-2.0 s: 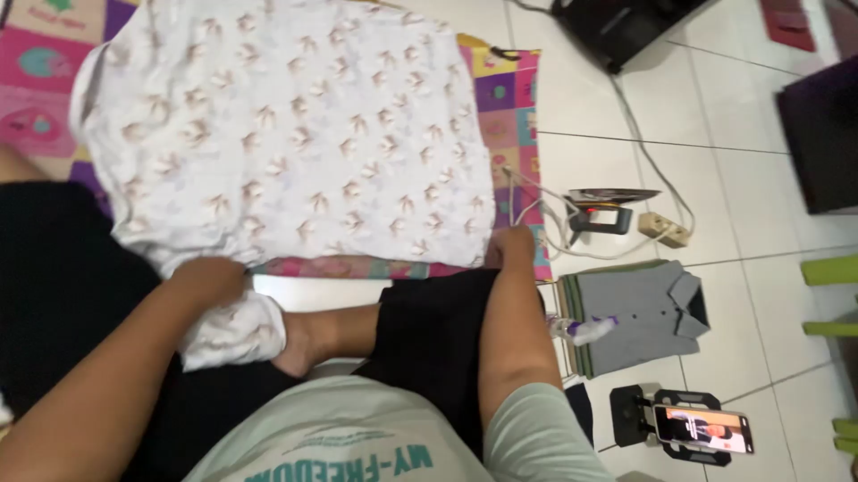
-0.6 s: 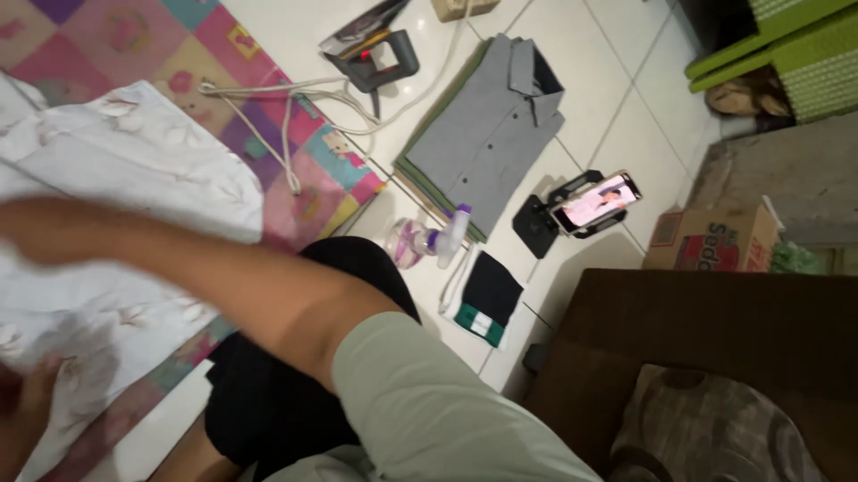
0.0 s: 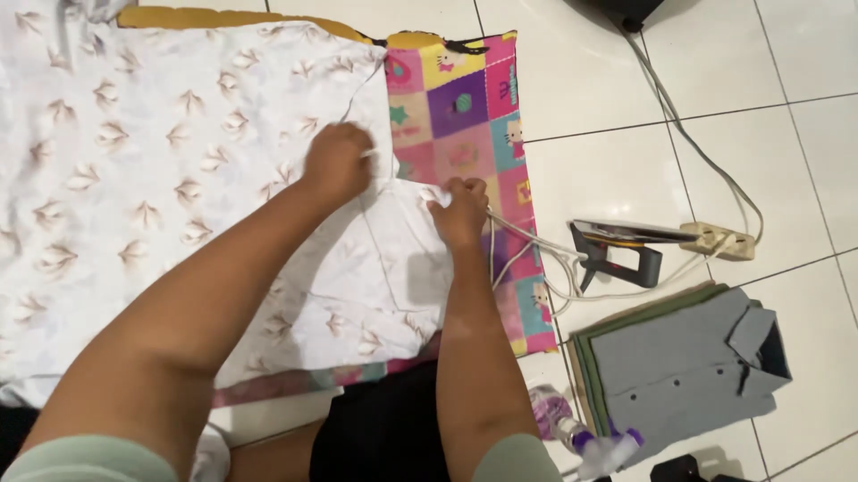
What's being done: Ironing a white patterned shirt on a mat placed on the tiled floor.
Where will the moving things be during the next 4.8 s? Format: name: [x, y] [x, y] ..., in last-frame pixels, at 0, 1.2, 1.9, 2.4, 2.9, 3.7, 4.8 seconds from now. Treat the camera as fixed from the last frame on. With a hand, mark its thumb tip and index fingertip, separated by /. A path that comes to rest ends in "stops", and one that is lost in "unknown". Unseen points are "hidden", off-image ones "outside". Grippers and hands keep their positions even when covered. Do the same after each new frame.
white floral-patterned shirt: [161, 201] [151, 204] [193, 205] [203, 192] [227, 183] [224, 191] [206, 200]
left hand: [360, 161]/[369, 152] [352, 178]/[340, 167] [424, 160]/[427, 159] [356, 110]/[349, 84] [354, 38]/[351, 40] [429, 177]/[413, 166] [388, 179]/[365, 136]
right hand: [431, 205]/[446, 189] [383, 254]/[374, 244] [443, 200]/[446, 202] [440, 189]/[460, 184] [448, 190]/[462, 196] [451, 186]/[466, 186] [446, 194]/[454, 189]

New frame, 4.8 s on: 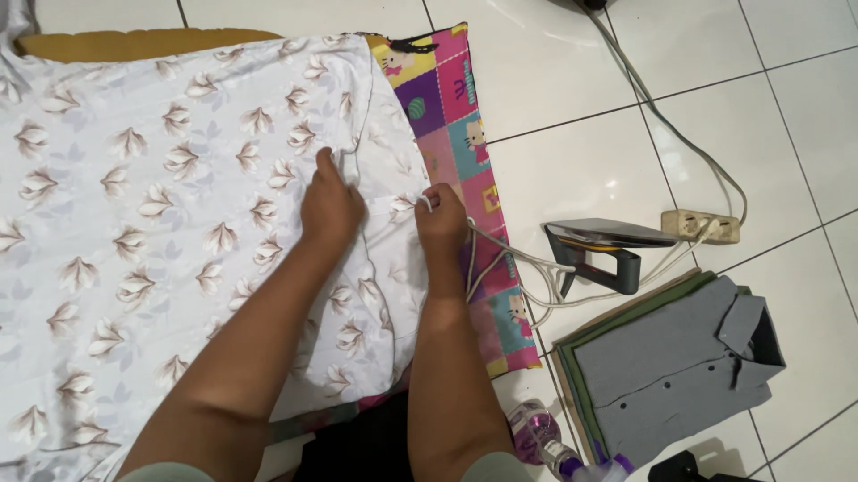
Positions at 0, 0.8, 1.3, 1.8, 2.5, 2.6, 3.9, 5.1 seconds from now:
white floral-patterned shirt: [147, 241] [179, 219] [192, 208] [137, 265] [211, 269] [229, 266] [119, 278] [128, 263]
left hand: [354, 193]/[323, 148] [394, 90]/[385, 79] [385, 59]/[387, 61] [306, 419]/[310, 394] [191, 472]/[169, 463] [182, 471]/[162, 462] outside outside/[104, 467]
right hand: [419, 200]/[427, 195] [394, 210]/[423, 211] [422, 193]/[440, 200] [404, 273]/[418, 266] [402, 330]/[410, 312] [395, 319]/[402, 305] [458, 274]/[475, 268] [426, 302]/[439, 298]

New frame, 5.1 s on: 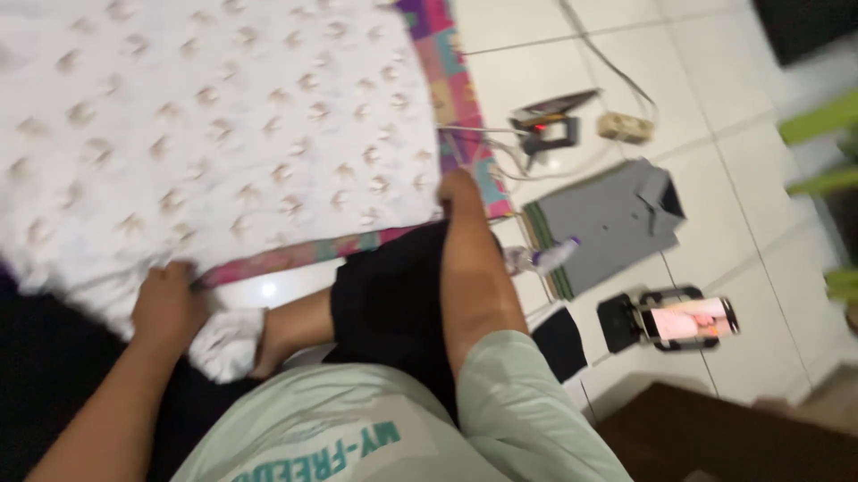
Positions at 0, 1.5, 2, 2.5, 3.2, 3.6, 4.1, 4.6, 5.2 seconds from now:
white floral-patterned shirt: [214, 114] [139, 145] [135, 150] [165, 143] [164, 141] [168, 126] [142, 129] [142, 129] [164, 121]
dark grey electric iron: [550, 127] [267, 137] [313, 194] [334, 230] [349, 234] [342, 237] [337, 226] [320, 233] [301, 234]
left hand: [195, 291]/[188, 268] [149, 303]/[151, 296] [148, 300]/[148, 293] [271, 277]/[273, 276] [197, 361]/[174, 306] [143, 274]/[100, 261] [195, 308]/[167, 311] [189, 308]/[169, 309] [159, 225]/[119, 201]
right hand: [428, 193]/[438, 192] [285, 151]/[291, 114] [308, 193]/[330, 174] [330, 235]/[345, 210] [338, 236]/[351, 209] [332, 234]/[347, 207] [325, 225]/[337, 196] [306, 230]/[319, 203] [286, 237]/[303, 211]

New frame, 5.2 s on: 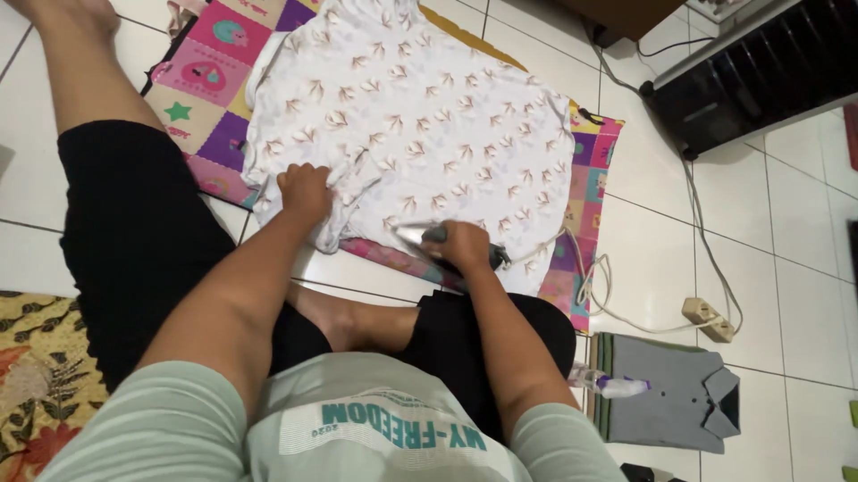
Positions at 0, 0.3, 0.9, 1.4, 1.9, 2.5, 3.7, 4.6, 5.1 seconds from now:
white floral-patterned shirt: [402, 134] [397, 130] [395, 126] [399, 133] [404, 137] [401, 131] [373, 111] [399, 120] [394, 110]
dark grey electric iron: [449, 248] [432, 238] [434, 234] [392, 228] [380, 215] [324, 179] [287, 145] [335, 146] [334, 80]
left hand: [334, 194]/[323, 166] [292, 280]/[314, 272] [329, 235]/[332, 233] [334, 245]/[330, 239] [280, 164]/[265, 164] [276, 88]/[274, 106] [231, 133]/[212, 115] [283, 162]/[290, 156] [291, 162]/[292, 164]
right hand: [420, 247]/[440, 236] [404, 242]/[422, 229] [409, 239]/[429, 229] [370, 229]/[388, 218] [351, 210]/[374, 204] [295, 180]/[320, 169] [253, 144]/[280, 132] [308, 149]/[330, 139] [309, 72]/[331, 61]

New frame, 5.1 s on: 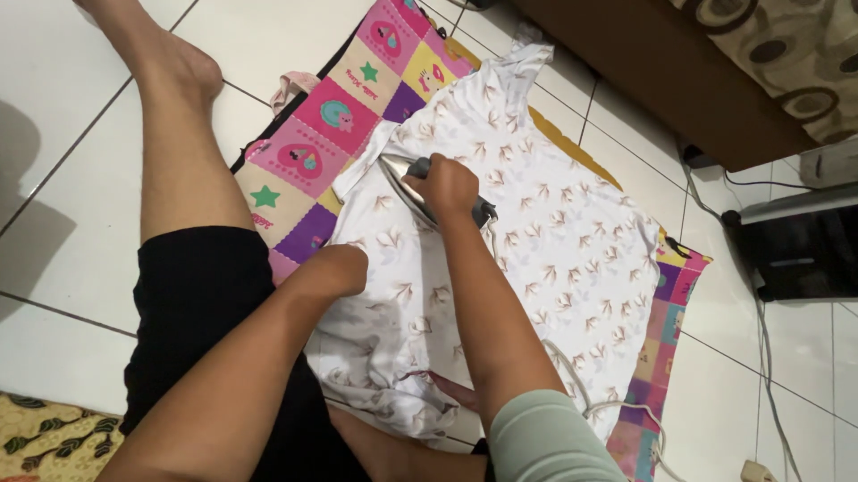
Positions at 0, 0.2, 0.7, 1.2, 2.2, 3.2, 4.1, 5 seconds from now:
white floral-patterned shirt: [489, 241] [479, 235] [479, 235] [479, 235] [479, 235] [479, 235] [483, 240] [467, 239]
dark grey electric iron: [429, 193] [435, 191] [405, 169] [402, 191] [389, 187] [388, 185] [438, 213] [468, 148]
left hand: [356, 265]/[355, 264] [360, 249]/[356, 247] [359, 221]/[358, 181] [350, 218]/[346, 192] [338, 218]/[335, 205] [336, 214]/[335, 211] [384, 136]/[374, 120] [387, 116]/[381, 104]
right hand: [405, 180]/[431, 173] [412, 176]/[439, 174] [377, 153]/[401, 145] [374, 181]/[401, 170] [359, 179]/[383, 169] [363, 171]/[388, 165] [411, 202]/[431, 196] [450, 129]/[470, 132]

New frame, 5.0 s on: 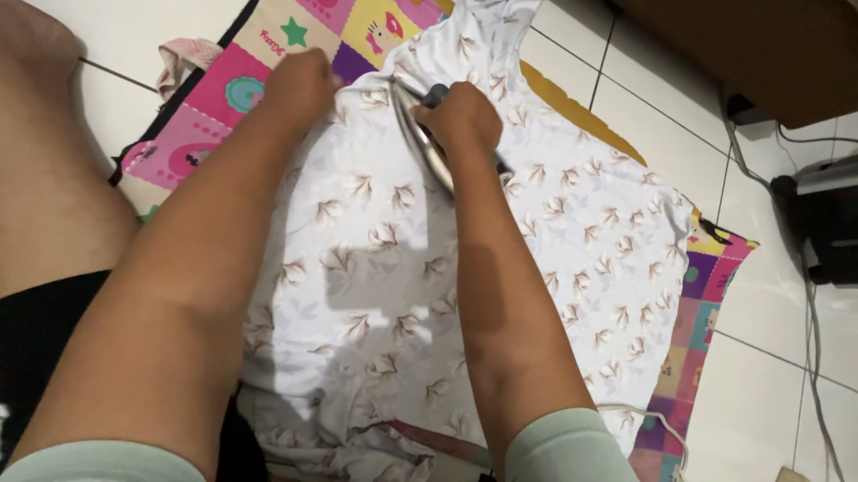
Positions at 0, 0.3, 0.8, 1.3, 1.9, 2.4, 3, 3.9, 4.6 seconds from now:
dark grey electric iron: [442, 134] [391, 199] [610, 348] [460, 324] [542, 349] [644, 364] [620, 277] [663, 270] [641, 183]
left hand: [340, 98]/[330, 84] [355, 78]/[352, 68] [404, 199]/[395, 155] [362, 249]/[355, 202] [404, 244]/[393, 205] [481, 269]/[482, 233] [478, 268]/[480, 230] [478, 267]/[479, 226] [494, 265]/[501, 224]
right hand: [416, 112]/[444, 111] [371, 163]/[398, 173] [616, 314]/[641, 333] [445, 307]/[454, 305] [532, 334]/[547, 334] [655, 333]/[670, 345] [622, 250]/[637, 258] [653, 248]/[662, 250] [621, 167]/[650, 159]

